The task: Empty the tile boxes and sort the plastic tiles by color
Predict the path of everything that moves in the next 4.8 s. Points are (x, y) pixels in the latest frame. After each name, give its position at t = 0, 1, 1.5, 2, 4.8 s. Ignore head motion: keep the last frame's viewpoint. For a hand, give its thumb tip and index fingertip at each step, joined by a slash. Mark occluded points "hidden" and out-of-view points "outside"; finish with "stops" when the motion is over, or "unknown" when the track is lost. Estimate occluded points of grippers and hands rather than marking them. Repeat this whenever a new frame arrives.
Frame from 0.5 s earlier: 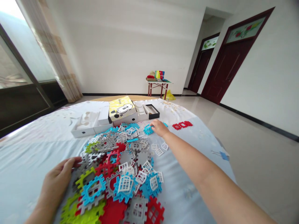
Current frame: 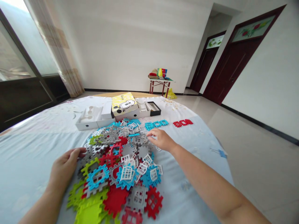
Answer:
small gray plastic tile: (144, 136) (180, 133) (184, 136) (185, 135) (183, 133)
right hand: (150, 138)/(146, 137) (185, 131)/(182, 129) (183, 138)/(184, 133) (183, 136)/(185, 131) (189, 134)/(191, 129)

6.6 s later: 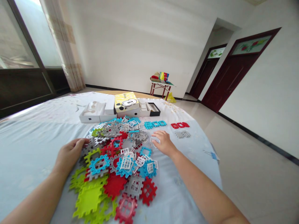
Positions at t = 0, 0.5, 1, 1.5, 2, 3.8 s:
lime green tile with round hole: (93, 156) (93, 156) (93, 156) (103, 146) (130, 135) (181, 143)
left hand: (86, 141)/(89, 142) (86, 140)/(89, 142) (98, 143)/(94, 146) (107, 147)/(105, 143) (136, 138)/(131, 131) (84, 135)/(83, 136)
right hand: (153, 141)/(151, 136) (139, 144)/(136, 137) (143, 144)/(141, 141) (146, 143)/(143, 140) (146, 142)/(144, 139) (183, 140)/(181, 137)

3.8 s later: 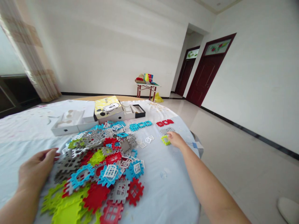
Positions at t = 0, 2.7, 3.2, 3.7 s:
lime green tile with round hole: (166, 140) (172, 141) stops
right hand: (168, 137)/(166, 135) (164, 123)/(164, 125) (166, 121)/(166, 122) (165, 120)/(166, 121)

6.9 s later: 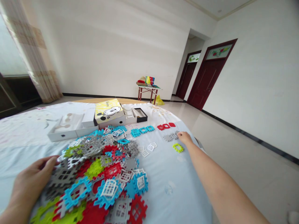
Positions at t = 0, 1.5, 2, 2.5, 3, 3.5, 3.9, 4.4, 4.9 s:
small gray plastic tile: hidden hidden (133, 149) (134, 150) (158, 133) (161, 139) stops
right hand: (179, 134)/(178, 135) (167, 137)/(169, 134) (155, 136)/(156, 131) (133, 157)/(130, 148) (157, 133)/(155, 130) (165, 137)/(164, 135) (159, 141)/(159, 137) (143, 161)/(136, 156) (143, 153)/(138, 152)

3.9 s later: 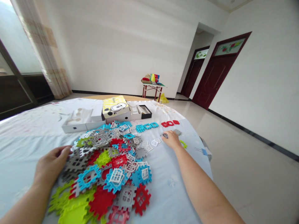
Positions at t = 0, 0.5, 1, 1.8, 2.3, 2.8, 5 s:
solid gray plastic tile: (141, 152) (141, 152) (144, 149) (145, 147) (178, 129) (175, 129) (178, 132)
right hand: (163, 137)/(163, 133) (147, 155)/(140, 149) (147, 147)/(143, 146) (147, 155)/(142, 143) (176, 133)/(179, 127) (172, 129)/(173, 124) (162, 142)/(163, 131)

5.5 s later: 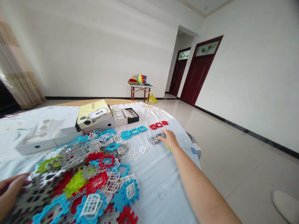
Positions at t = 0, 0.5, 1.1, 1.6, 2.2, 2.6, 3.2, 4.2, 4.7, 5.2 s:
lime green plastic tile: (76, 184) (76, 184) (76, 184) (78, 185) (83, 179) (83, 176) (79, 150) (72, 178) stops
right hand: (160, 137)/(162, 131) (149, 139)/(147, 136) (130, 163)/(127, 160) (131, 163)/(128, 162) (130, 165)/(127, 164) (130, 165)/(127, 164) (129, 164)/(125, 162) (117, 171)/(109, 167) outside outside

